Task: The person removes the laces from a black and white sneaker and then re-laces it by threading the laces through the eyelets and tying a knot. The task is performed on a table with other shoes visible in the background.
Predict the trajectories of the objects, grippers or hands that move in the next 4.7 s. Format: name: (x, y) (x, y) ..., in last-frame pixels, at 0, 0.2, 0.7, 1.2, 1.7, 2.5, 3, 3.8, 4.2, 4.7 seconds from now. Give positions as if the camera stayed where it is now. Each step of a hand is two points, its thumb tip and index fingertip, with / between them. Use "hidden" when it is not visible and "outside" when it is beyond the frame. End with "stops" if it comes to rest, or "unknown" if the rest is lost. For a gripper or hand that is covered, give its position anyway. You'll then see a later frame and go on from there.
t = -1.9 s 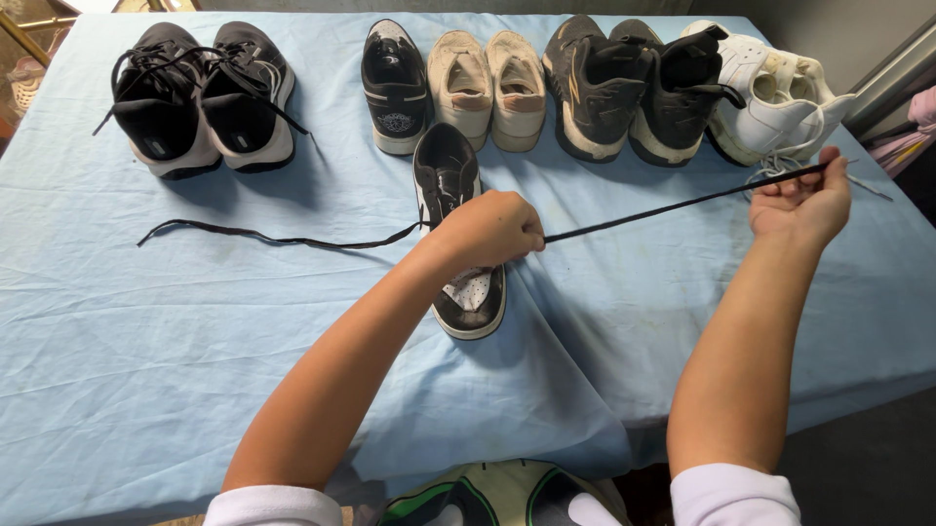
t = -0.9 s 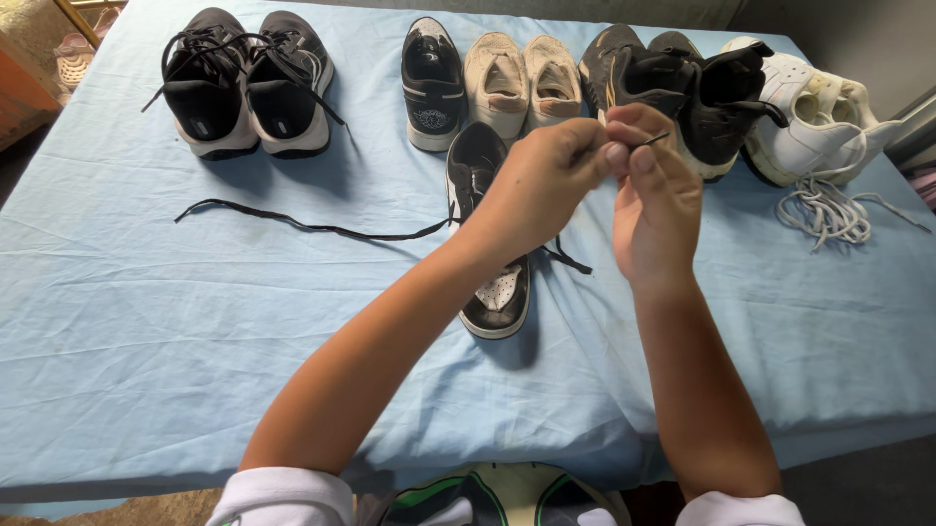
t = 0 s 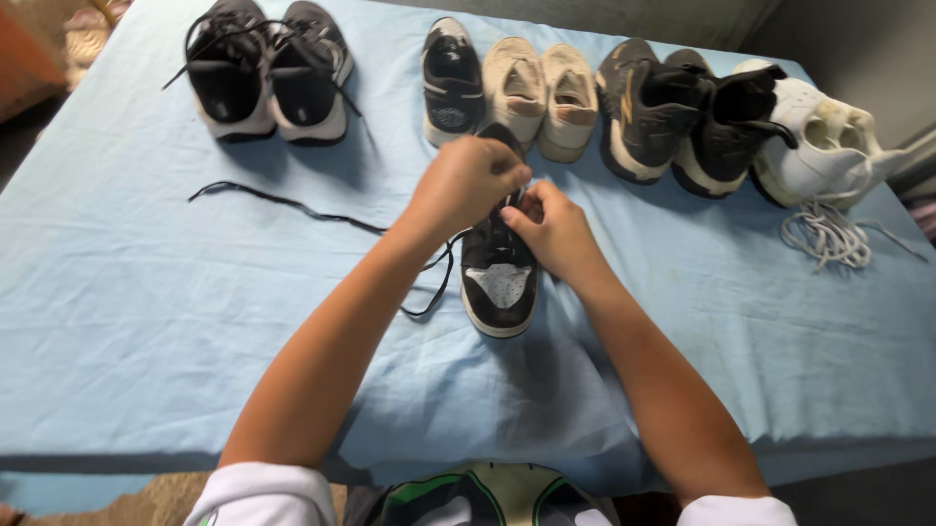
black shoelace: (446, 256) (454, 261) (493, 242) (502, 248) (505, 242) (507, 238) (529, 214) (506, 238) (509, 235) (511, 231)
left hand: (526, 176)/(520, 176) (518, 193)/(507, 195) (500, 208)/(495, 204) (507, 214)/(503, 213) (512, 214)/(504, 215) (514, 215)/(503, 216) (509, 213)/(500, 216) (509, 216)/(499, 217) (511, 218)/(495, 220) (505, 210)/(492, 217)
right hand: (504, 212)/(524, 207) (513, 208)/(526, 205) (526, 207)/(525, 210) (528, 209)/(524, 211) (524, 209)/(520, 214) (551, 209)/(544, 211) (674, 193)/(664, 192) (521, 216)/(524, 209) (554, 215)/(557, 215) (646, 208)/(650, 207)

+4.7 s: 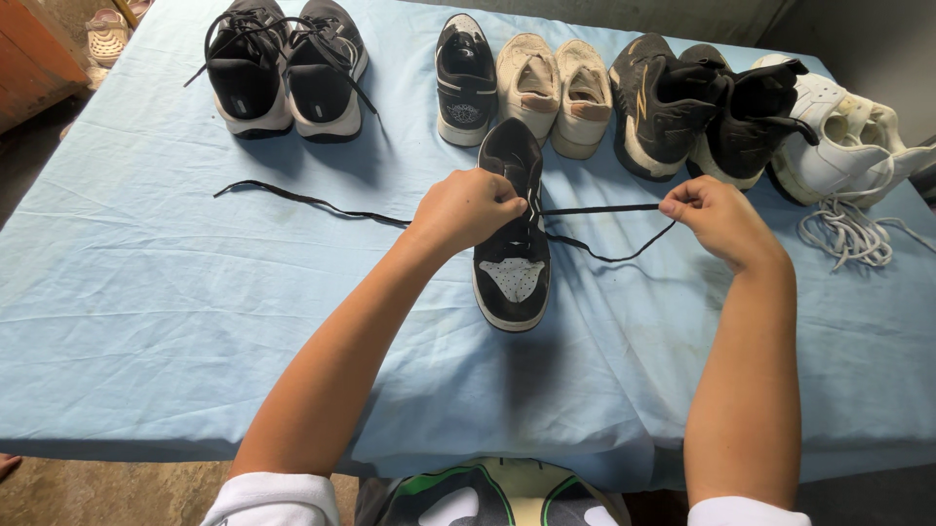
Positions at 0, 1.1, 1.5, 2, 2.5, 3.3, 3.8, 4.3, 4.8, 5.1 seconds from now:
black shoelace: (526, 228) (517, 231) (518, 230) (519, 230) (518, 228) (519, 225) (512, 225) (600, 217) (678, 204) (562, 214)
left hand: (522, 207)/(508, 213) (501, 218)/(482, 215) (492, 219)/(485, 213) (473, 218)/(475, 216) (474, 214)/(475, 214) (468, 213)/(467, 212) (475, 195)/(466, 184) (587, 216)/(565, 225) (668, 202)/(652, 219) (801, 193)/(777, 200)
right hand: (663, 207)/(666, 206) (545, 220)/(540, 218) (547, 213)/(545, 218) (561, 216)/(569, 220) (619, 197)/(608, 199) (892, 184)/(877, 196) outside/(914, 223) (935, 214)/(909, 227) (926, 200)/(901, 210) (918, 198)/(894, 206)

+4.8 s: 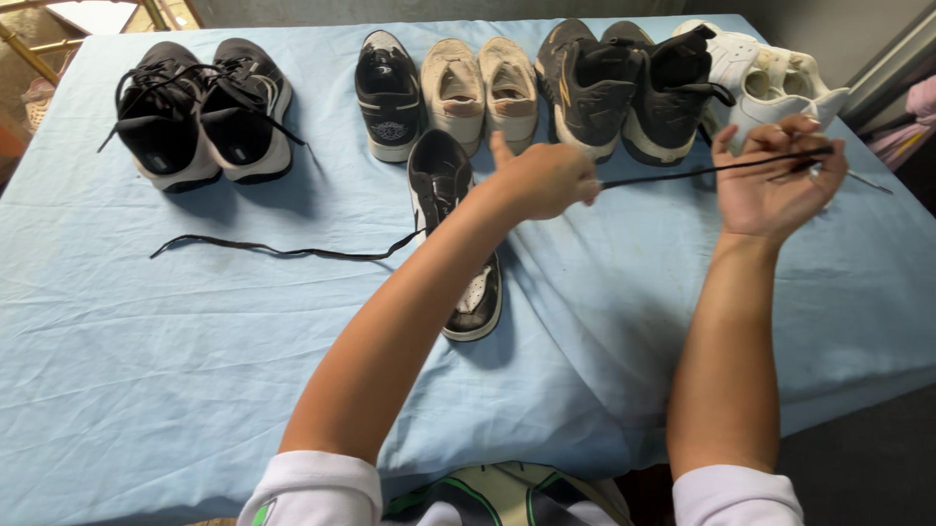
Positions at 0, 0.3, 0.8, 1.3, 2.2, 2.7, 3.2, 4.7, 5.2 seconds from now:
black shoelace: (607, 186) (499, 213) (482, 217) (468, 222) (445, 230) (446, 236) (439, 234) stops
left hand: (592, 187)/(582, 205) (716, 157)/(697, 167) (787, 116)/(771, 114) unknown
right hand: (839, 143)/(818, 157) (832, 143)/(811, 155) (766, 144)/(744, 147) (764, 105)/(747, 93) (822, 127)/(803, 117) (487, 165)/(485, 159) (438, 207)/(437, 200) (443, 221)/(439, 202) (470, 205)/(443, 198)

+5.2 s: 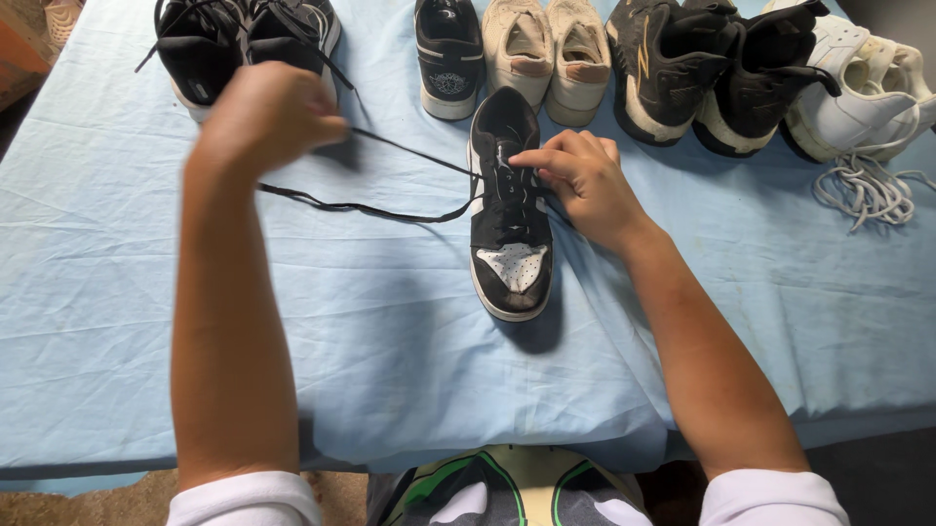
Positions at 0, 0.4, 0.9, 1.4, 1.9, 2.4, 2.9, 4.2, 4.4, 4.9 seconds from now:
black shoelace: (500, 197) (499, 196) (499, 195) (500, 196) (501, 196) (500, 192) (498, 194) (504, 197) (509, 196) (527, 194)
left hand: (338, 128)/(334, 116) (149, 131)/(128, 125) (100, 183)/(85, 184) (467, 157)/(459, 138) (485, 182)/(476, 174) (480, 175)/(479, 187) (464, 170)/(462, 177) (435, 170)/(452, 181) (439, 171)/(451, 179) (497, 208)/(505, 191)
right hand: (541, 175)/(514, 165) (547, 173)/(520, 163) (538, 181)/(519, 165) (513, 196)/(515, 179) (505, 192)/(507, 177) (508, 191)/(508, 179) (506, 195)/(509, 181) (539, 162)/(528, 157) (611, 128)/(597, 121) (771, 86)/(739, 96)

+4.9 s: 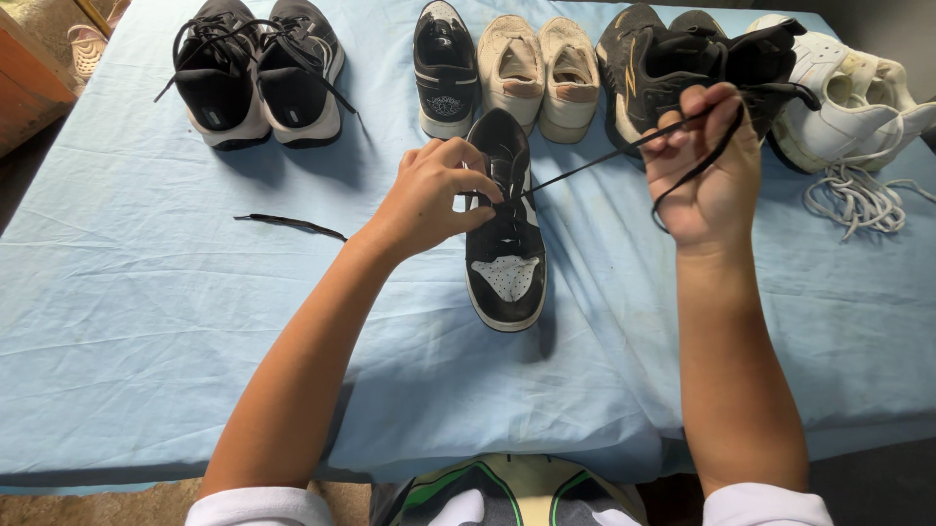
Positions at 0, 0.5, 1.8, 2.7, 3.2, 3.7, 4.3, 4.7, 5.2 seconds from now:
black shoelace: (515, 205) (521, 217) (487, 202) (511, 218) (584, 184) (591, 183) (380, 243) (566, 165) (591, 155)
black and white sneaker: (503, 225) (503, 227) (525, 241) stops
left hand: (487, 218)/(494, 202) (508, 228)/(506, 221) outside (564, 105)/(549, 114) (574, 192)/(571, 201) (587, 189)/(577, 198) (697, 115)/(688, 127) (699, 92)/(691, 94) (747, 68)/(725, 83)
right hand: (738, 100)/(709, 110) (797, 101)/(768, 92) (623, 133)/(605, 124) (557, 195)/(521, 195) (773, 96)/(701, 85) (819, 97)/(745, 84) (734, 123)/(667, 121) (563, 174)/(557, 171) (521, 214)/(516, 207)

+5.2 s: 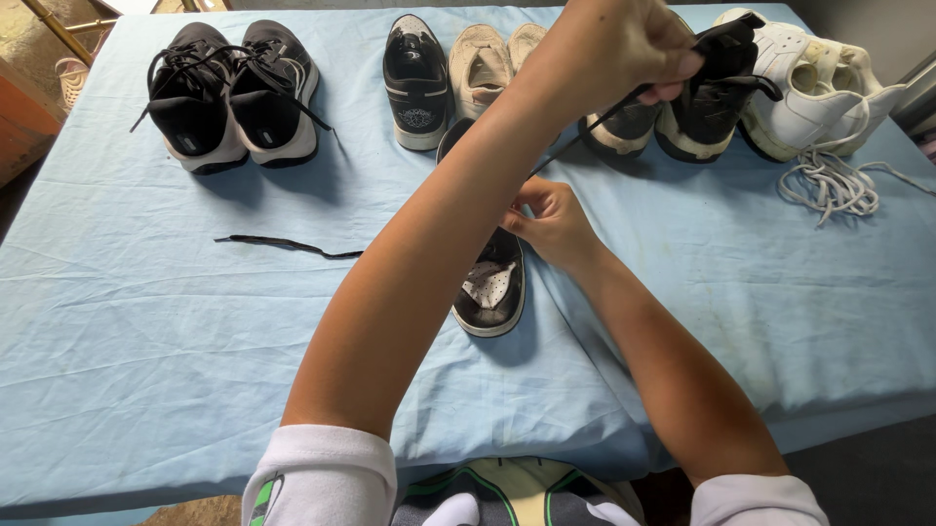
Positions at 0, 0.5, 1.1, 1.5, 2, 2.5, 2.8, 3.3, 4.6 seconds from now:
black shoelace: (556, 155) (345, 256) (579, 136) (494, 211) (449, 221) (480, 237) (483, 229) (491, 233) (495, 222)
left hand: (695, 62)/(676, 78) (760, 44)/(730, 67) (740, 24)/(702, 60) (622, 49)/(605, 79) (397, 72)/(411, 80) (492, 171)/(490, 174) (485, 187)/(485, 184) (486, 191)/(481, 188) (489, 196)/(486, 192)
right hand: (495, 216)/(490, 210) (544, 173)/(546, 149) (462, 244)/(463, 240) (482, 222)/(479, 217) (484, 197)/(499, 186) (494, 189)/(498, 193) (510, 189)/(505, 190) (511, 188)/(503, 188) (550, 178)/(546, 178)

